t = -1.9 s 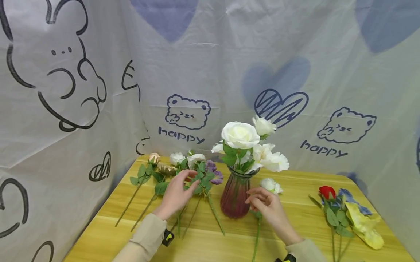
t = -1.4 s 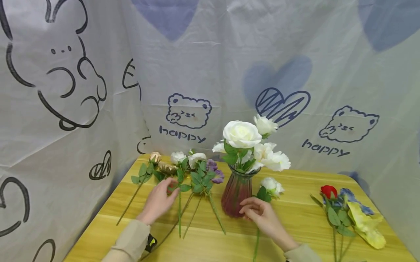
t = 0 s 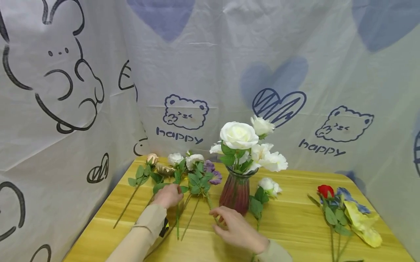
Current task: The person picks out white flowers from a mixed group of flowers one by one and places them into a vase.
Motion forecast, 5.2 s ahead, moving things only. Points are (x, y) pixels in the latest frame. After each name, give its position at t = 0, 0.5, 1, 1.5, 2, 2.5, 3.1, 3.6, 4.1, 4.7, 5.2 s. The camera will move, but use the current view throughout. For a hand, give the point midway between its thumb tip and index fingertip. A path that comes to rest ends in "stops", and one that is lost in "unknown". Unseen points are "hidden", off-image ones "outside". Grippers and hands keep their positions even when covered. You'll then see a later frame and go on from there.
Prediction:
white rose with green stem: (177, 176) (177, 176) (177, 176) (178, 175) (178, 174) (180, 168) (175, 154) (167, 126) (162, 99) (183, 106) (192, 107)
left hand: (182, 191) (182, 193) (181, 196) (182, 188) (182, 183) (183, 181) (180, 171) (183, 151) (187, 128) (201, 129) (205, 132)
right hand: (209, 215) (210, 217) (210, 219) (213, 218) (218, 215) (220, 215) (225, 204) (236, 195) (243, 193) stops

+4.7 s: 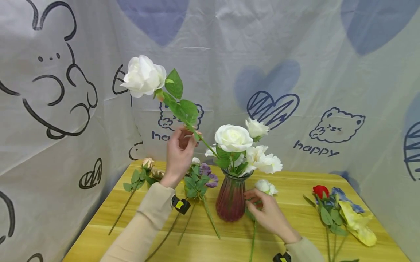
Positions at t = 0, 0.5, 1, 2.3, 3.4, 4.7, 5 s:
white rose with green stem: (176, 110) (184, 112) (193, 113) (208, 120) (198, 146) (212, 147) (211, 146)
left hand: (196, 133) (200, 135) (205, 137) (215, 145) (210, 145) (213, 155) (203, 162)
right hand: (241, 196) (242, 196) (240, 196) (238, 197) (237, 198) (242, 200) (248, 203)

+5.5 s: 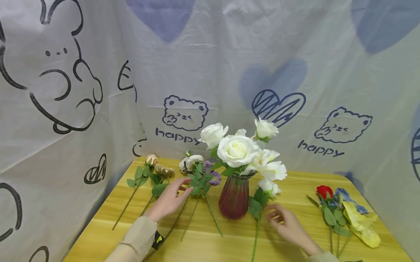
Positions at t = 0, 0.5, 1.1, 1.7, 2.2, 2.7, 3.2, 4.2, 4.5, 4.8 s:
cream-white rose with green stem: (260, 201) (260, 201) (261, 202) (262, 202) (267, 204) (280, 202) (278, 199) (277, 191) (288, 179) (300, 161)
left hand: (192, 180) (190, 196) (190, 199) (190, 201) (190, 201) (190, 201) (194, 200) (217, 186) (226, 181) (234, 174)
right hand: (261, 209) (260, 216) (252, 218) (247, 224) (257, 226) (266, 215) (273, 213) (270, 204) (277, 191) (283, 177)

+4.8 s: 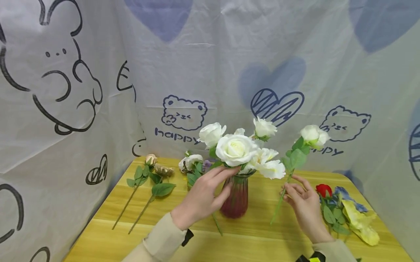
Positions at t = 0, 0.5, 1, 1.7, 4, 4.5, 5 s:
cream-white rose with green stem: (296, 159) (303, 134) (295, 115) (273, 118) (266, 173) (261, 165) (255, 160)
left hand: (233, 174) (231, 160) (228, 155) (228, 153) (222, 160) (219, 160) (217, 160)
right hand: (282, 176) (281, 160) (269, 145) (253, 149) (262, 167) (258, 165) unknown

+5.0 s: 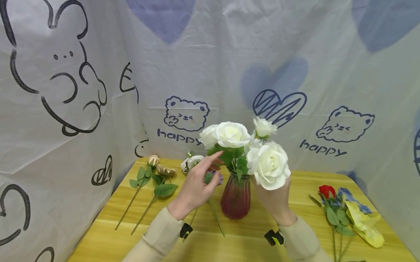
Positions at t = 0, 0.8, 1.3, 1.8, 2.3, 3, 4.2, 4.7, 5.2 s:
cream-white rose with green stem: (257, 161) (249, 154) (247, 149) (247, 153) (257, 162) (256, 170) stops
white multi-bloom flower sprig with bud: (192, 164) (192, 164) (192, 164) (192, 164) (192, 164) (192, 164) (192, 164) (192, 164) (201, 182)
left hand: (220, 161) (218, 162) (218, 162) (219, 163) (209, 174) (187, 189) (181, 213) (183, 212) (185, 212)

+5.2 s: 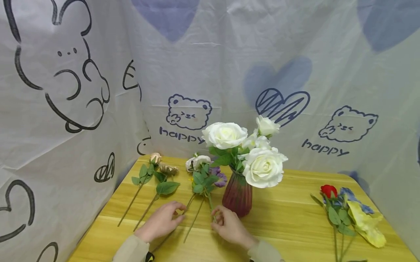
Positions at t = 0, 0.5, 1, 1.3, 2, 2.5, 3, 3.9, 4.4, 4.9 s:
cream-white rose with green stem: (258, 168) (258, 168) (258, 168) (258, 168) (258, 168) (258, 168) (258, 168) (236, 147) stops
white multi-bloom flower sprig with bud: (204, 180) (202, 178) (196, 173) (195, 167) (198, 155) (230, 138) (299, 117) (301, 118) (302, 114) (311, 108)
left hand: (187, 209) (186, 208) (185, 206) (186, 206) (193, 199) (215, 187) (251, 186) (240, 162) stops
right hand: (209, 214) (201, 195) (198, 199) (199, 199) (210, 195) (233, 192) (280, 175) (281, 155) (273, 147) (272, 138)

